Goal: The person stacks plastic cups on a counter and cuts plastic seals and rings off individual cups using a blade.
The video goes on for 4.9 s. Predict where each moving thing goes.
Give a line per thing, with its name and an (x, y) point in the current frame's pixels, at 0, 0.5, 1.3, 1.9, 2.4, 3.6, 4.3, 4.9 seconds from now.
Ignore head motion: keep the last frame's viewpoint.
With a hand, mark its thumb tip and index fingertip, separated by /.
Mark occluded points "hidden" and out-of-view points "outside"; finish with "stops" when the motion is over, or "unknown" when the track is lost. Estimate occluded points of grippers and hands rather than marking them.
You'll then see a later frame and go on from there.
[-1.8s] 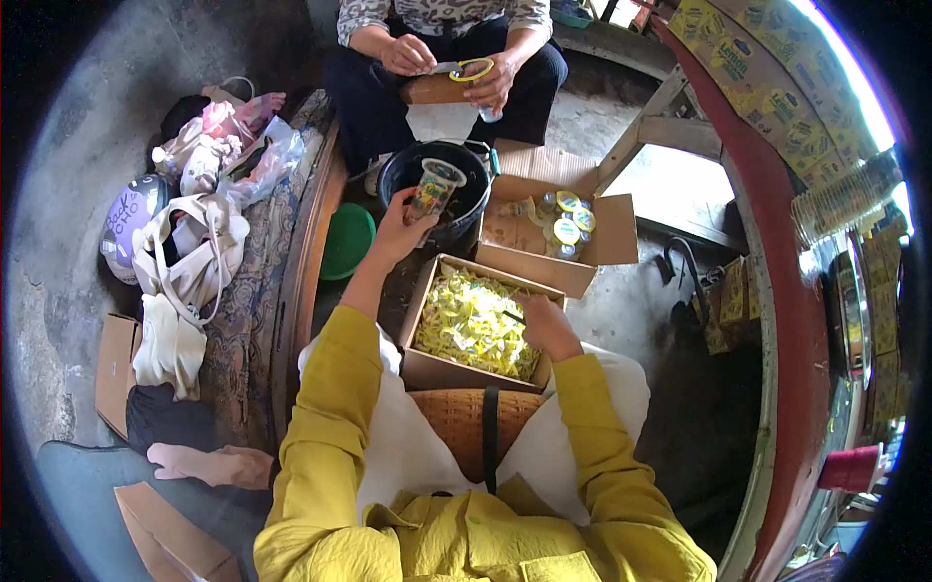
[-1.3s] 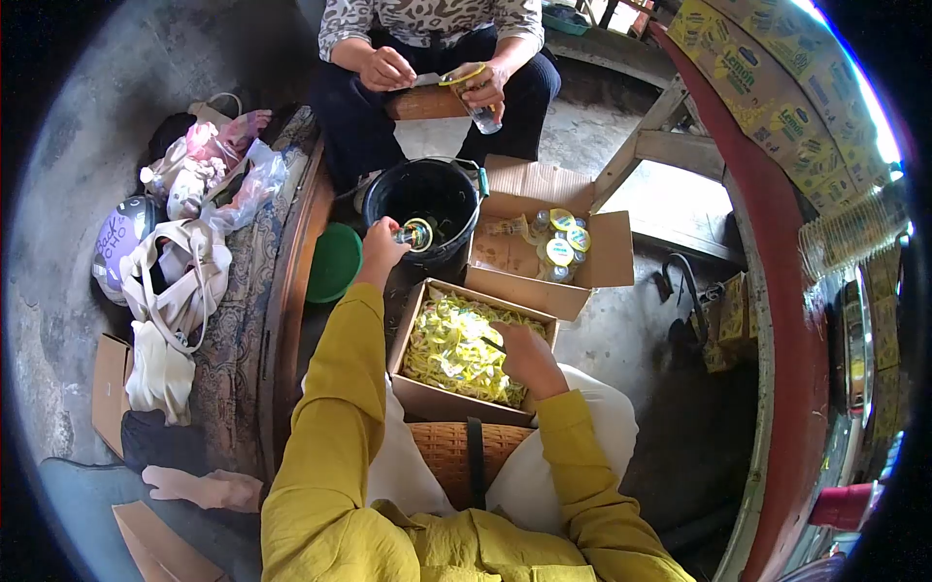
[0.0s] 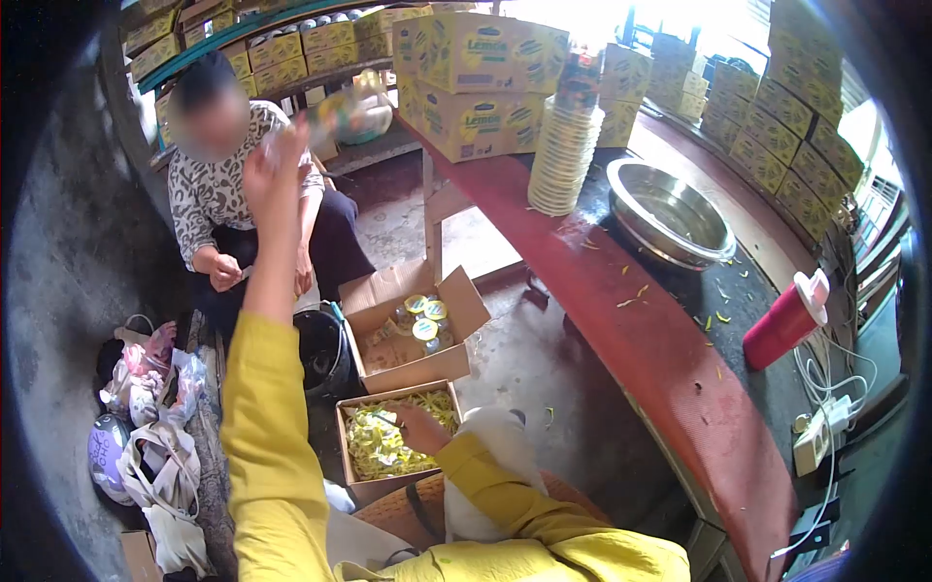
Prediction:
clear printed plastic cup: (329, 116) (442, 68) (583, 43) (589, 60) (589, 60) hidden hidden hidden
plastic lemon drink cup with yellow rim: (424, 330) (424, 330) (424, 330) (424, 330) (424, 330) (418, 337) (349, 376) (326, 428)
small metal blade: (386, 418) (380, 415) hidden hidden hidden hidden hidden (367, 402)
left hand: (297, 136)/(289, 138) outside (600, 68)/(577, 41) (584, 103)/(557, 79) (406, 158)/(389, 140) (418, 344)/(416, 322) (360, 382)/(318, 340) (348, 441)/(298, 402)
right hand: (403, 428)/(387, 405) (397, 430)/(379, 408) (392, 425)/(372, 398) (386, 419)/(374, 399) (396, 428)/(381, 407) (415, 446)/(399, 423) (415, 441)/(416, 440) (382, 414)/(372, 395)

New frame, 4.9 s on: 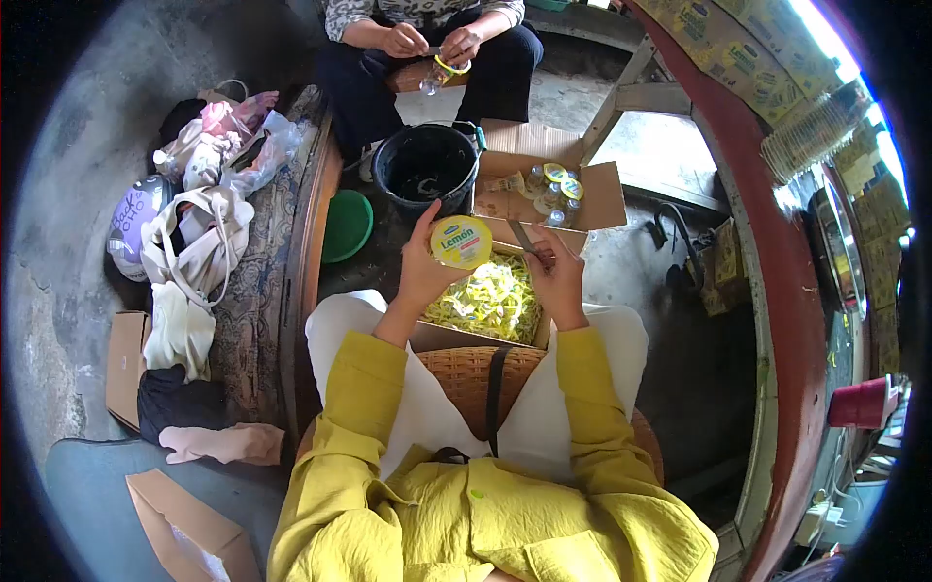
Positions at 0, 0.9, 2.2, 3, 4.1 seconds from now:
small metal blade: (520, 236) (471, 222) (474, 236) (467, 250) (476, 248)
left hand: (479, 269)/(439, 199) (484, 246)/(426, 185) (481, 243)/(425, 185) (480, 282)/(439, 196) (478, 281)/(436, 194)
right hand: (529, 257)/(532, 231) (488, 240)/(478, 219) (493, 252)/(482, 239) (497, 255)/(478, 252) (513, 249)/(495, 247)

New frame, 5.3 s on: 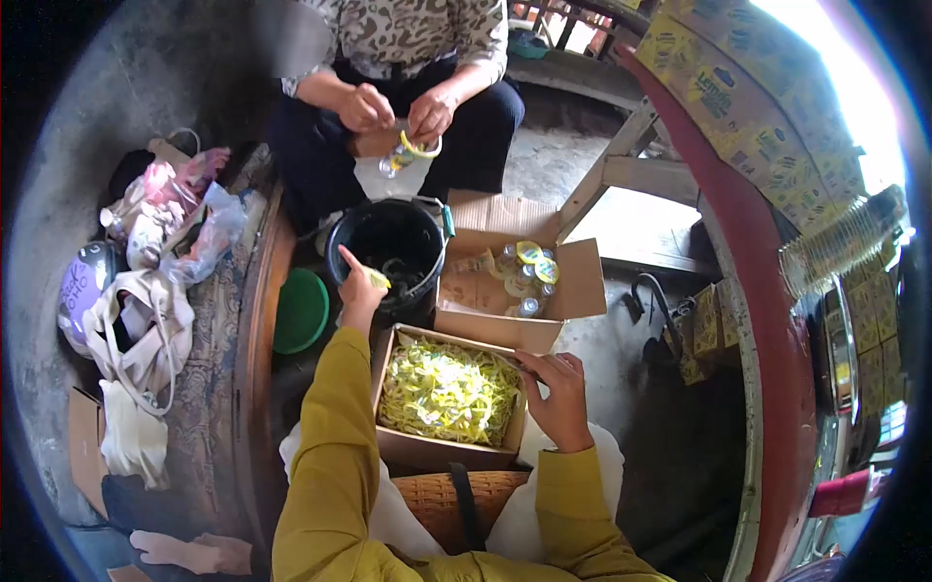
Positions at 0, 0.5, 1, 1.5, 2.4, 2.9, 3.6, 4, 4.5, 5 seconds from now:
plastic lemon drink cup with yellow rim: (374, 281) (378, 281) (377, 272) (381, 282) (385, 284) (368, 255) (421, 418) (438, 423) (447, 426) (434, 405)
small metal blade: (514, 362) (510, 364) (513, 364) (511, 363) (511, 365) (510, 343) (491, 419) (481, 429) (491, 412) (470, 403)
left hand: (382, 288)/(336, 247) (379, 296)/(365, 269) (368, 276)/(364, 257) (373, 281)/(369, 267) (379, 283)/(369, 268) (359, 262)/(358, 273) (431, 461)/(411, 407) (435, 462)/(421, 419) (445, 468)/(431, 414) (428, 434)/(410, 395)
right hand: (529, 373)/(521, 353) (523, 372)/(516, 354) (523, 373)/(517, 355) (524, 374)/(516, 355) (525, 374)/(519, 356) (516, 368)/(524, 345) (529, 425)/(523, 423) (533, 425)/(521, 431) (525, 405)/(519, 396) (506, 399)/(499, 376)

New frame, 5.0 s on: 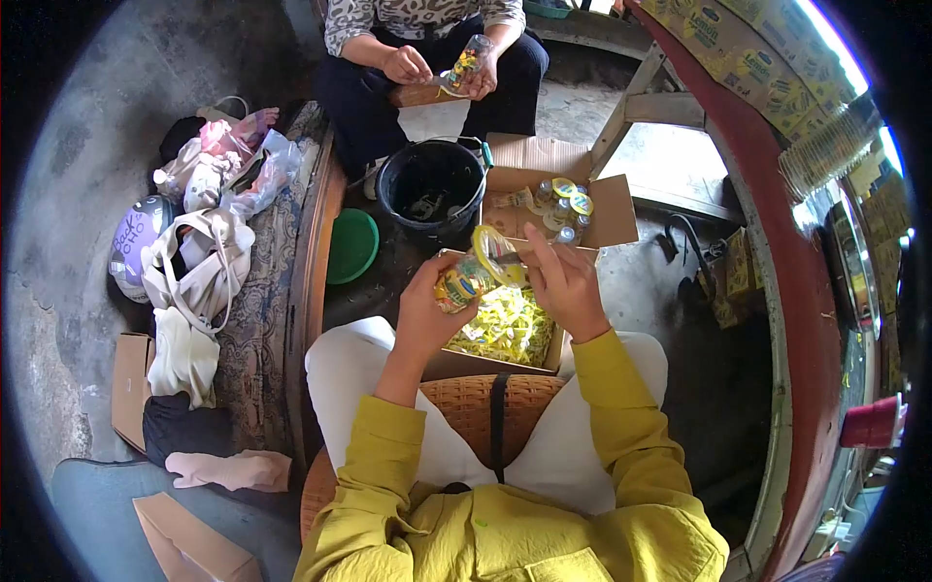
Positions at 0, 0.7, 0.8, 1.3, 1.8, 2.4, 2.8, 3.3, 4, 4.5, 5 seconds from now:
plastic lemon drink cup with yellow rim: (478, 271) (480, 268) (480, 269) (483, 273) (488, 283) (493, 305) (494, 284) (487, 286) (498, 314) (491, 280) (498, 295)
small metal blade: (508, 258) (517, 254) (517, 254) (519, 258) (518, 261) (518, 267) (516, 263) (511, 264) (525, 272) stops
left hand: (472, 301)/(457, 261) (477, 300)/(464, 260) (476, 301)/(464, 261) (484, 306)/(471, 271) (492, 322)/(484, 281) (492, 350)/(505, 317) (494, 326)/(482, 277) (491, 320)/(481, 276) (495, 367)/(518, 334) (487, 321)/(479, 269) (497, 338)/(497, 292)
right hand: (540, 261)/(530, 224) (547, 259)/(547, 217) (546, 258)/(548, 217) (544, 260)/(548, 219) (547, 266)/(547, 226) (548, 274)/(543, 229) (544, 262)/(543, 229) (546, 260)/(545, 226) (542, 273)/(536, 233) (550, 263)/(546, 226) (538, 268)/(535, 235)

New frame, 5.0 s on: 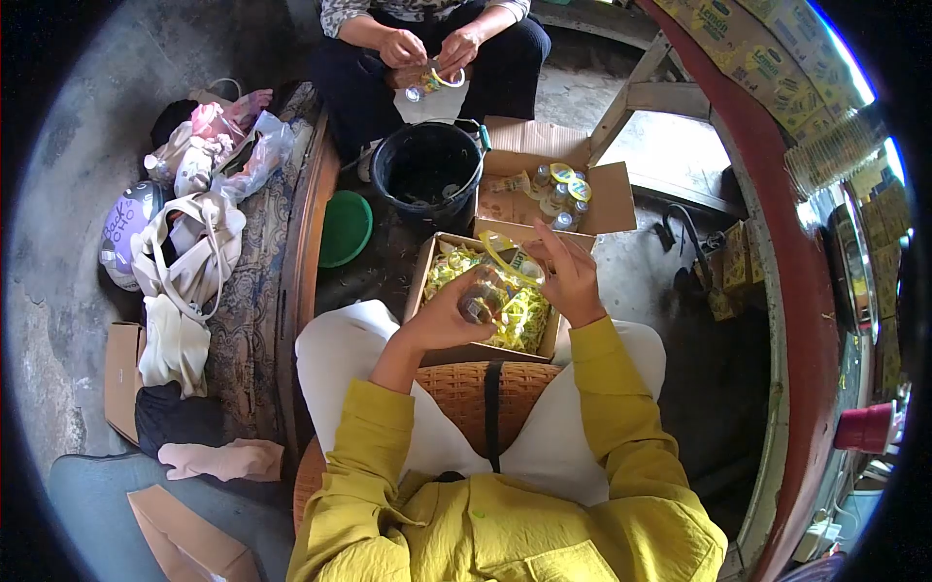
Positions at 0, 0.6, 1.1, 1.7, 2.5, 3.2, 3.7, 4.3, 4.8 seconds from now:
plastic lemon drink cup with yellow rim: (495, 281) (501, 305) (513, 309) (452, 244) (462, 245) (423, 237) (458, 242) (465, 246) (466, 247)
small metal blade: (518, 258) (510, 268) (523, 259) hidden hidden (543, 217) (515, 241) (516, 242) (524, 243)
left hand: (493, 326)/(494, 278) (480, 363)/(520, 337) (478, 364)/(528, 350) (477, 298)/(476, 261) (472, 292)/(447, 233) (461, 263)/(422, 223) (487, 272)/(442, 228) (489, 275)/(446, 227) (497, 278)/(455, 226)
right hand: (537, 254)/(536, 220) (525, 276)/(520, 256) (537, 261)/(541, 248) (551, 269)/(542, 264) (535, 294)/(532, 284) (550, 245)/(551, 221) (518, 260)/(526, 248) (516, 265)/(525, 251) (525, 266)/(535, 252)

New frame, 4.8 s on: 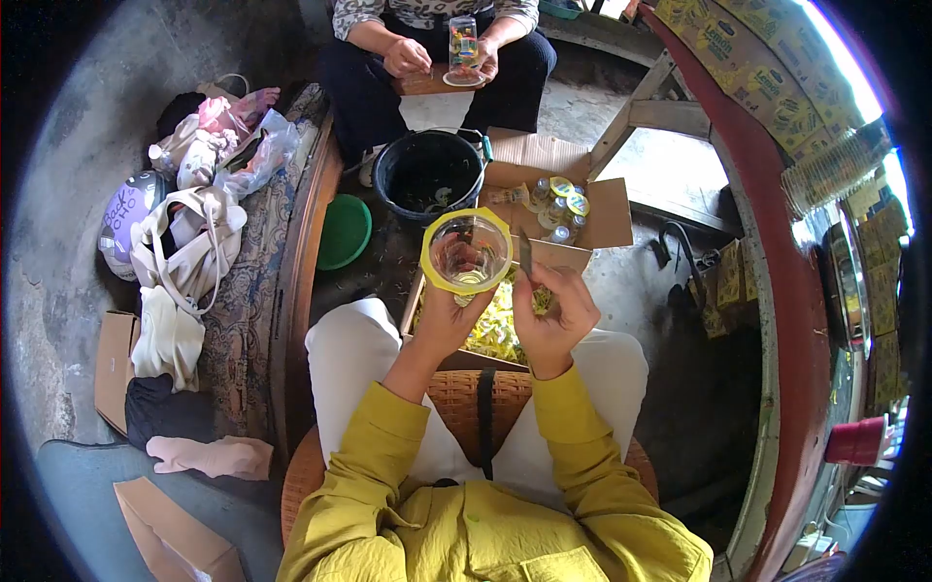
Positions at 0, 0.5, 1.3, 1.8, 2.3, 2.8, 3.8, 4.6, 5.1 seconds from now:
plastic lemon drink cup with yellow rim: (466, 255) (480, 263) (492, 282) (485, 277) (466, 260) (476, 264) (469, 259) (489, 272) (484, 276)
left hand: (495, 286)/(456, 234) (501, 296)/(470, 240) (499, 324)/(492, 260) (499, 322)/(488, 255) (490, 308)/(471, 246) (497, 308)/(478, 245) (495, 307)/(476, 244) (504, 314)/(490, 254) (502, 322)/(491, 262)

